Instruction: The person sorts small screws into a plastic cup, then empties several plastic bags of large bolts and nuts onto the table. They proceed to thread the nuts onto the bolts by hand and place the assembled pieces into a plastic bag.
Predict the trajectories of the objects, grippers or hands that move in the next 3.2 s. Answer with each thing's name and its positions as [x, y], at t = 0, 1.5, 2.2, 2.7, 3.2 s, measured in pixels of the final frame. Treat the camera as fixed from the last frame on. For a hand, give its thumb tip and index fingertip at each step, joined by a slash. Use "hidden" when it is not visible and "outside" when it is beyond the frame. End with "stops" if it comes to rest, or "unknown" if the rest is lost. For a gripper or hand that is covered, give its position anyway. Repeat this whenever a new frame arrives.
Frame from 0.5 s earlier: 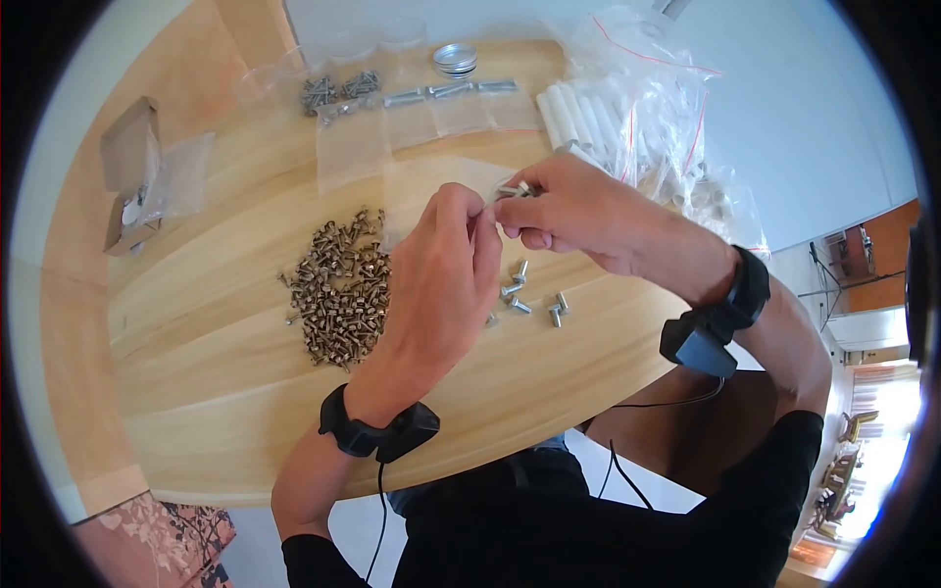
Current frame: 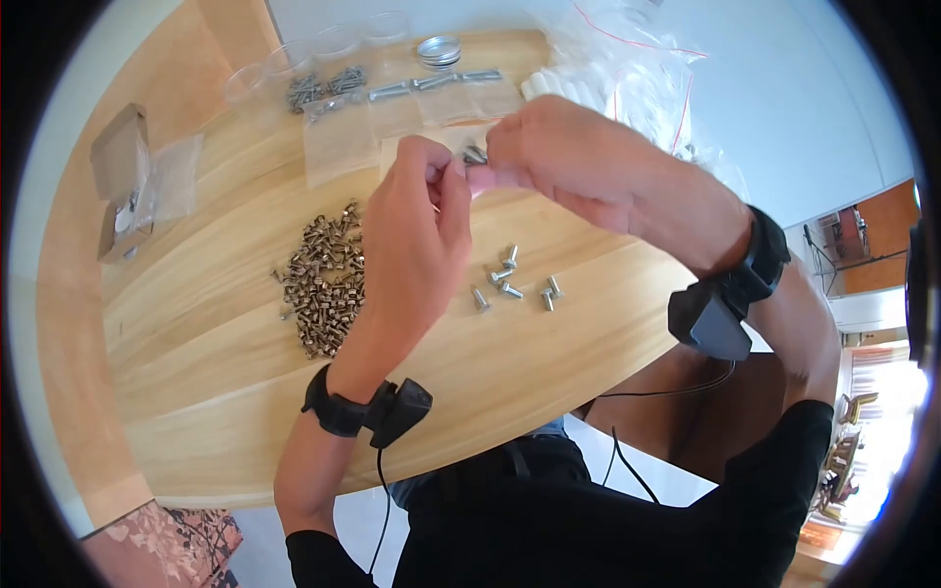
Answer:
small clear plastic bag: [441, 165] [513, 170] [492, 176] [463, 182] [465, 175]
bunch of silver bolts: [512, 284] [573, 252] [501, 146] [475, 164] hidden
left hand: [460, 169]/[449, 172] [488, 161]/[473, 165] [480, 157]/[464, 162] [446, 138]/[438, 146] [449, 144]/[442, 152]
right hand: [488, 155]/[491, 169] [542, 227]/[548, 246] [514, 155]/[511, 134] [492, 139]/[482, 110] [487, 171]/[496, 137]

